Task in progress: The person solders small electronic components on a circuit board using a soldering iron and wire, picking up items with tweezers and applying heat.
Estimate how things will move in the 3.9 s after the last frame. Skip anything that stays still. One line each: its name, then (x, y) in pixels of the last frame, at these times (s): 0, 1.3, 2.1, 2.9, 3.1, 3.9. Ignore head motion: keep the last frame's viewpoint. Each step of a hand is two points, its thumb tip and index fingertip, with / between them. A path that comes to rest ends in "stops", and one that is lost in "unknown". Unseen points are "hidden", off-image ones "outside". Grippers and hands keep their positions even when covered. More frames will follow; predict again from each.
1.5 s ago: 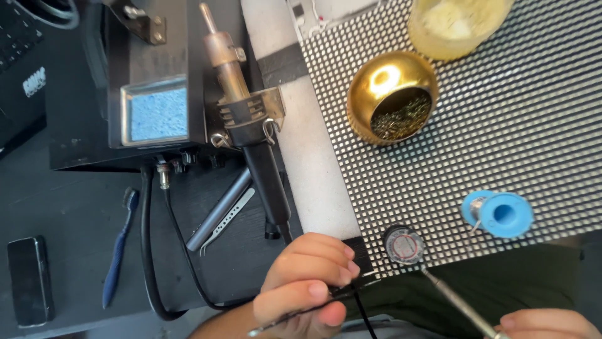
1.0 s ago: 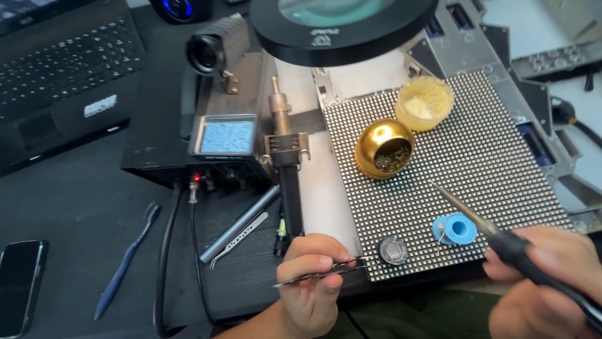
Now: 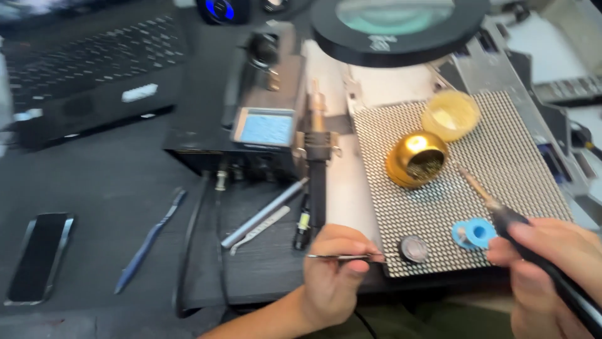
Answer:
black-handled soldering iron: (522, 237) (480, 253) (487, 247) (485, 248) (486, 249) hidden
straight metal tweezers: (346, 257) (382, 238) (384, 240) (386, 245) (387, 245) (381, 237)
left hand: (357, 264)/(359, 249) (402, 245)/(399, 237) (404, 247)/(399, 237) (407, 251)/(401, 240) (407, 251)/(403, 242) (403, 245)/(396, 232)
right hand: (523, 260)/(514, 229) (440, 258)/(451, 267) (439, 258)/(453, 257) (436, 263)/(452, 262) (437, 264)/(453, 263) (484, 338)/(475, 311)

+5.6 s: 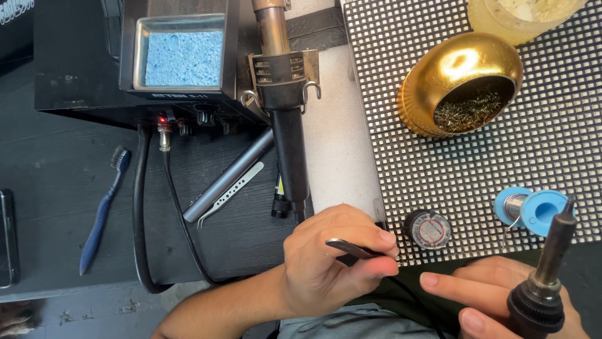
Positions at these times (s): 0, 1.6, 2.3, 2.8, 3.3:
black-handled soldering iron: (542, 287) hidden (450, 308) (450, 309) (449, 313)
straight metal tweezers: (357, 250) (352, 243) stops
left hand: (394, 266)/(384, 240) (384, 259)/(377, 238) (383, 257)/(376, 239) stops

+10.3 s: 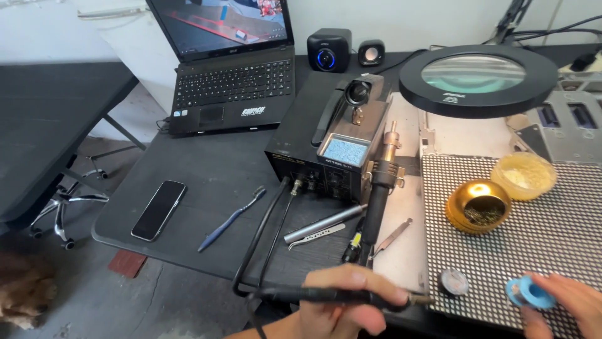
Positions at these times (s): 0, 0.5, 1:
black-handled soldering iron: (350, 297) outside outside
blue solder wire spool: (530, 293) (536, 298) outside
right hand: (525, 315)/(534, 274) (517, 300)/(546, 289) outside

